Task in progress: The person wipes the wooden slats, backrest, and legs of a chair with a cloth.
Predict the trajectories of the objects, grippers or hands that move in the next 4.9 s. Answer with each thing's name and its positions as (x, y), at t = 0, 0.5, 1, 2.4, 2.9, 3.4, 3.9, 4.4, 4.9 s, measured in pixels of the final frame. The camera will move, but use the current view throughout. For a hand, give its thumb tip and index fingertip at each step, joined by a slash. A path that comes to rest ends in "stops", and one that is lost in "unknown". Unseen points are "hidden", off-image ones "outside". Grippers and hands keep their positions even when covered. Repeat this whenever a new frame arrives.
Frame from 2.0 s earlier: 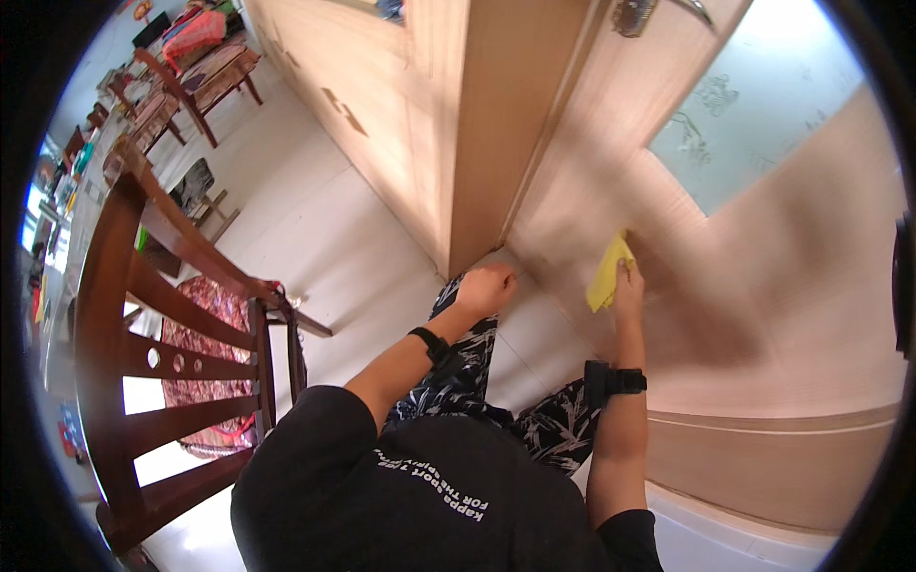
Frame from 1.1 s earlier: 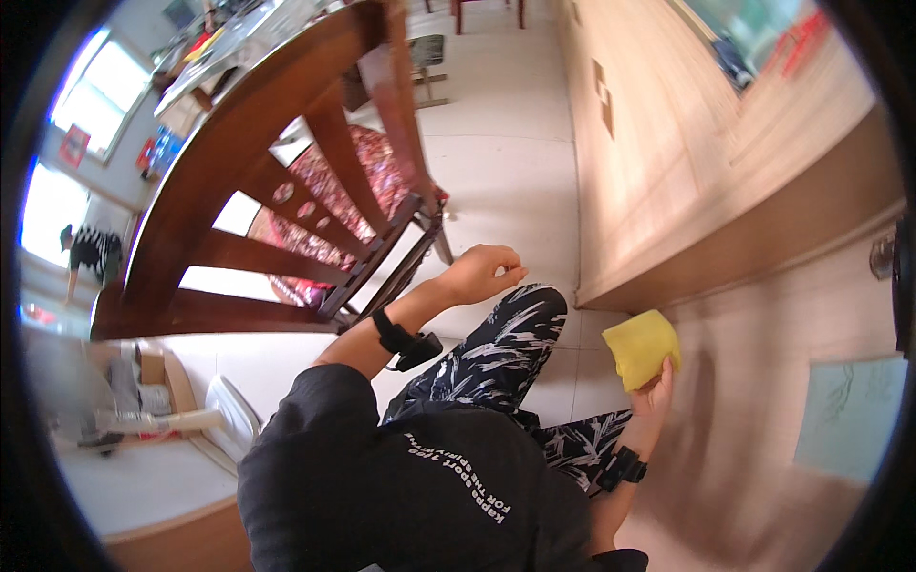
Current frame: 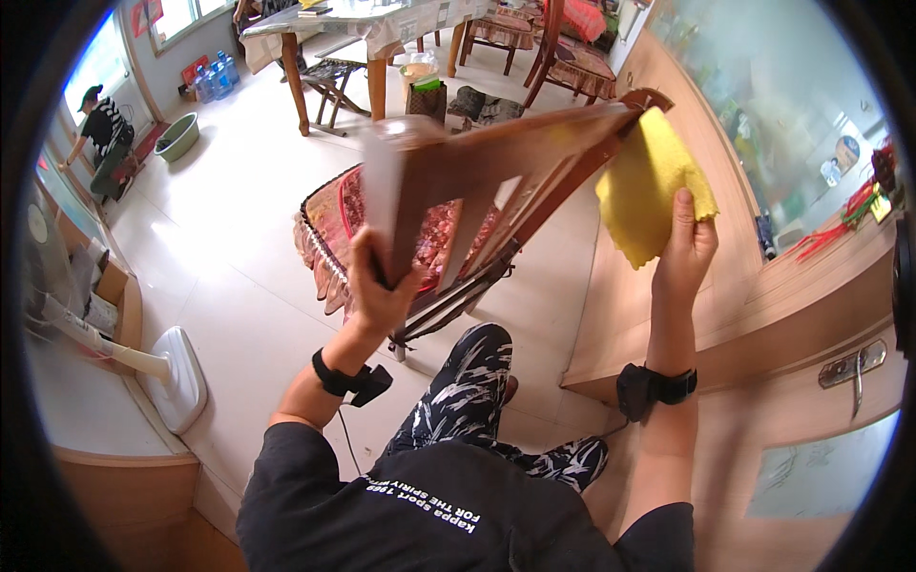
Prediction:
yellow cleaning cloth: (651, 189) (667, 99) (581, 72) (627, 86) (586, 101) (568, 79) (701, 132) (703, 131) (539, 177)
wooden chair with floral cushion: (444, 243) (466, 208) (466, 198) (465, 190) (474, 205) (444, 201) (510, 221) (512, 200) (520, 195)
left hand: (419, 266)/(384, 229) (502, 230)/(468, 177) (506, 252)/(482, 198) (485, 241)/(482, 204) (330, 231)/(311, 227) (325, 230)/(312, 232) (373, 302)/(367, 309) (366, 310)/(347, 314) (526, 205)/(541, 204)
right hand: (686, 194)/(677, 179) (672, 84)/(663, 89) (601, 84)/(596, 72) (649, 87)/(639, 85) (565, 115)/(580, 90) (554, 85)/(559, 74) (704, 137)/(700, 123) (708, 138)/(708, 124) (523, 217)/(517, 189)

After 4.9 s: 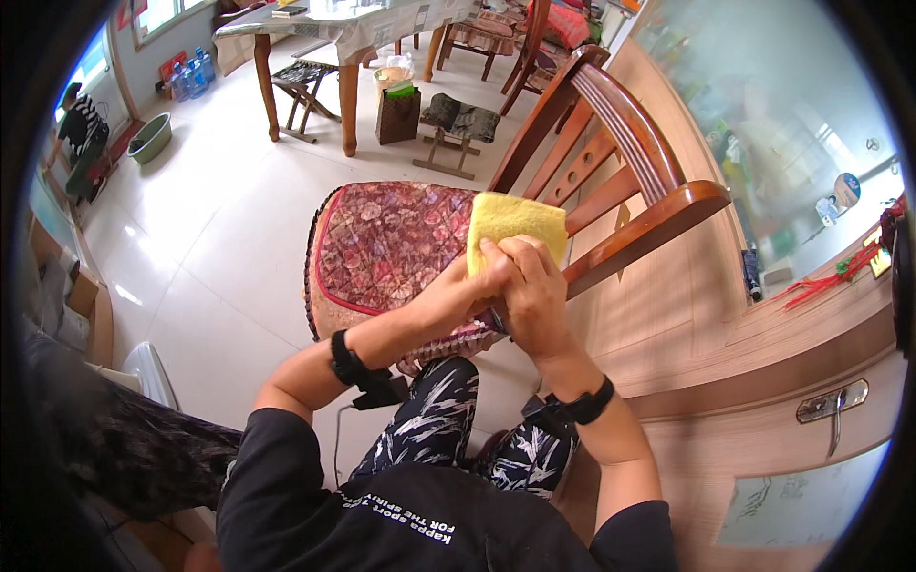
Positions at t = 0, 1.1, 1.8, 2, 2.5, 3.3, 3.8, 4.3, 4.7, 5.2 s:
yellow cleaning cloth: (517, 227) (593, 80) (583, 70) (599, 90) (638, 150) (632, 139) (559, 67) (563, 58) (518, 116) (541, 119)
wooden chair with floral cushion: (494, 250) (528, 231) (520, 227) (527, 238) (507, 221) (508, 216) (514, 222) (525, 217) (518, 221) (508, 231)
left hand: (499, 263)/(517, 253) (609, 110)/(606, 82) (599, 90)/(596, 71) (613, 121)/(612, 95) (635, 201)/(651, 171) (623, 183)/(641, 156) (534, 50)/(527, 35) (568, 80)/(560, 61) (529, 144)/(520, 119) (553, 150)/(551, 122)
right hand: (496, 274)/(491, 244) (727, 181)/(706, 180) stops

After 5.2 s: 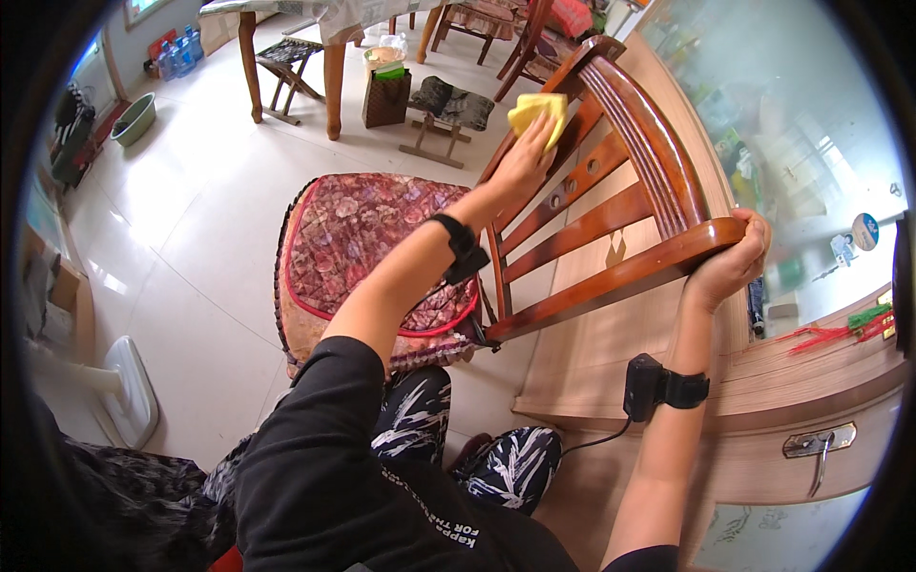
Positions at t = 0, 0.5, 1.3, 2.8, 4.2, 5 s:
yellow cleaning cloth: (538, 114) (517, 127) (573, 117) (504, 200) (495, 238) (566, 146)
wooden chair with floral cushion: (490, 257) (498, 244) (494, 253) (493, 254) (486, 271) (485, 276)
left hand: (549, 151)/(549, 119) (511, 147)/(516, 124) (568, 160)/(576, 128) (496, 205)/(505, 197) (495, 262)/(490, 261) (546, 172)/(559, 149)

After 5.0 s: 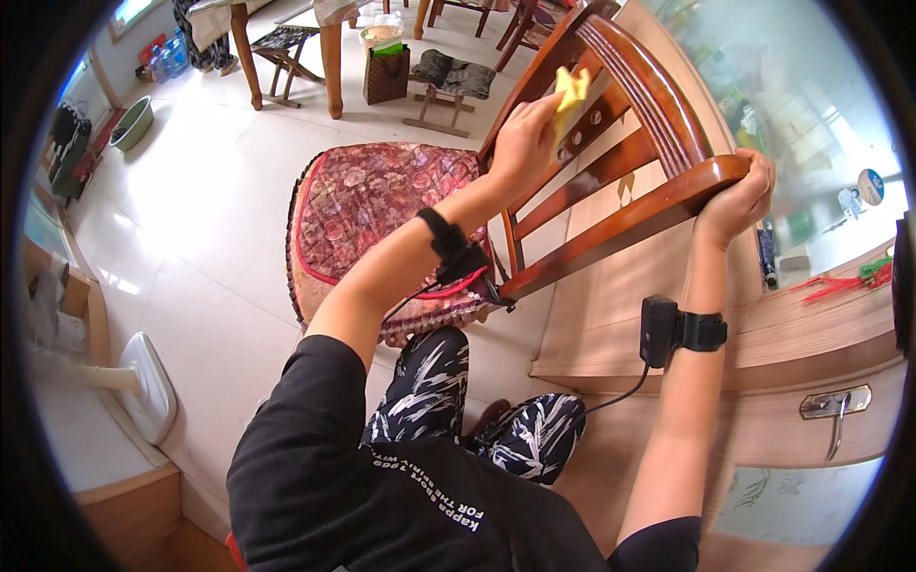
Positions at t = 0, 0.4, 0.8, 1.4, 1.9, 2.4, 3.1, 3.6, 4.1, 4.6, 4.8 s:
yellow cleaning cloth: (570, 97) (559, 129) (510, 194) (583, 102) (510, 209) (611, 129) (509, 219) (607, 202) (550, 241) (520, 267) (550, 223)
left hand: (552, 123)/(563, 100) (555, 174)/(582, 144) (508, 225)/(524, 201) (581, 141)/(610, 116) (508, 237)/(519, 215) (614, 174)/(639, 151) (502, 251)/(525, 227) (598, 251)/(623, 217) (533, 287)/(566, 268) (507, 301)/(532, 277) (529, 254)/(552, 228)

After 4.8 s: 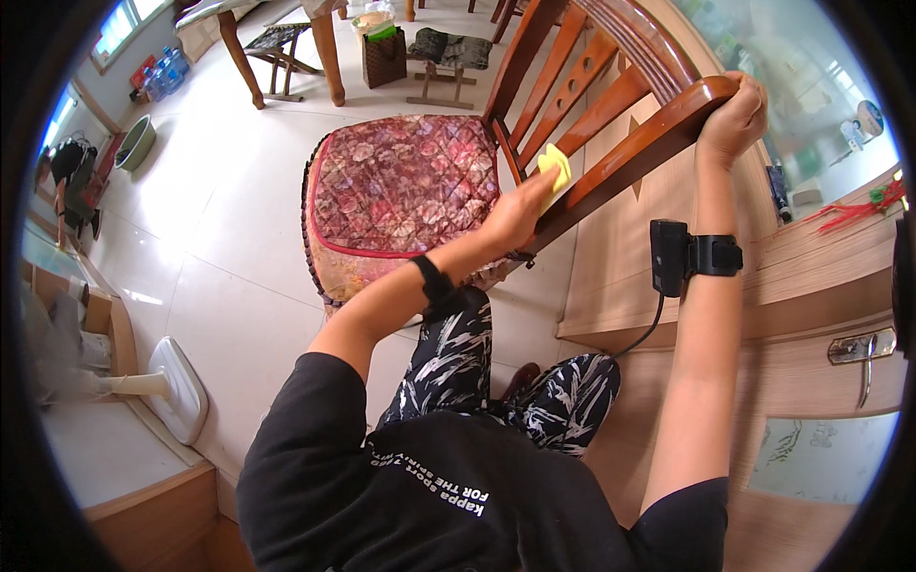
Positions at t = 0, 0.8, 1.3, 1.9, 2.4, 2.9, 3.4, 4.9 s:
yellow cleaning cloth: (554, 167) (540, 196) (541, 187) (571, 226) (709, 137) (586, 196) (578, 199) (541, 272)
left hand: (538, 200)/(557, 172) (534, 210)/(544, 201) (521, 191)/(533, 175) (548, 236)/(573, 185) (395, 308)/(386, 254) (382, 312)/(386, 256) (377, 309)/(390, 262) (382, 308)/(392, 275)
right hand: (751, 86)/(725, 76) (751, 82)/(726, 71) (755, 82)/(732, 70) (604, 197)/(613, 169) (703, 131)/(742, 110) (574, 192)/(634, 188) (566, 182)/(625, 178) (545, 264)/(575, 253)

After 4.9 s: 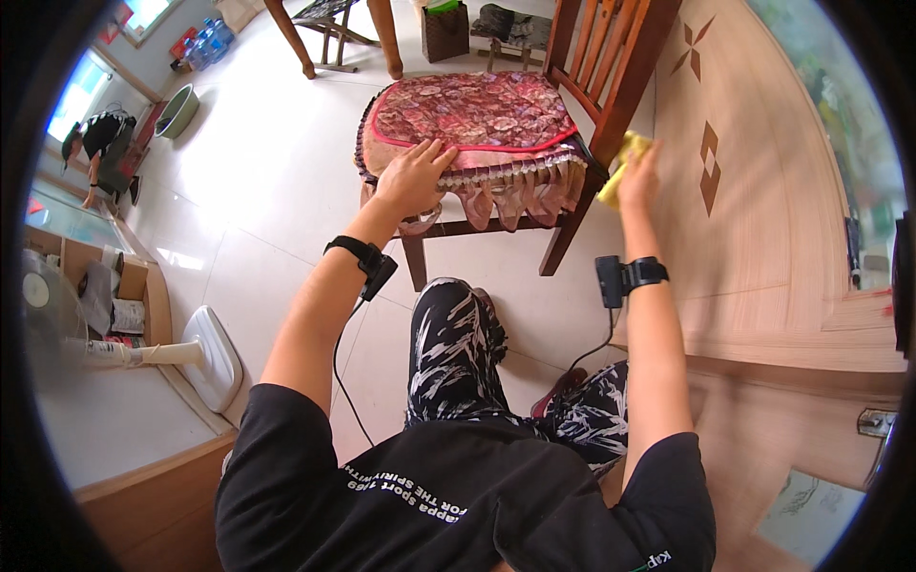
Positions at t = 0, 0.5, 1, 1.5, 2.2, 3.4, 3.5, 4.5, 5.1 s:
yellow cleaning cloth: (625, 162) (617, 109) (625, 199) (580, 210) (570, 218) (693, 131) (693, 134) (690, 209) (664, 238)
wooden chair with floral cushion: (563, 122) (563, 122) (563, 122) (563, 122) (563, 122) (563, 138) (562, 140) (536, 158) (524, 161)
left hand: (437, 192)/(455, 144) (428, 204)/(442, 160) (428, 191)/(440, 150) (429, 187)/(443, 145) (443, 176)/(464, 133) (424, 231)/(439, 188) (424, 238)/(438, 194) (378, 226)/(395, 193) (550, 244)/(565, 180)
right hand: (629, 150)/(660, 136) (608, 129)/(614, 101) (637, 184)/(641, 185) (590, 202)/(598, 196) (558, 229)/(562, 219) (722, 113)/(716, 113) (723, 111)/(717, 112) (665, 153)/(681, 143) (656, 202)/(666, 183)

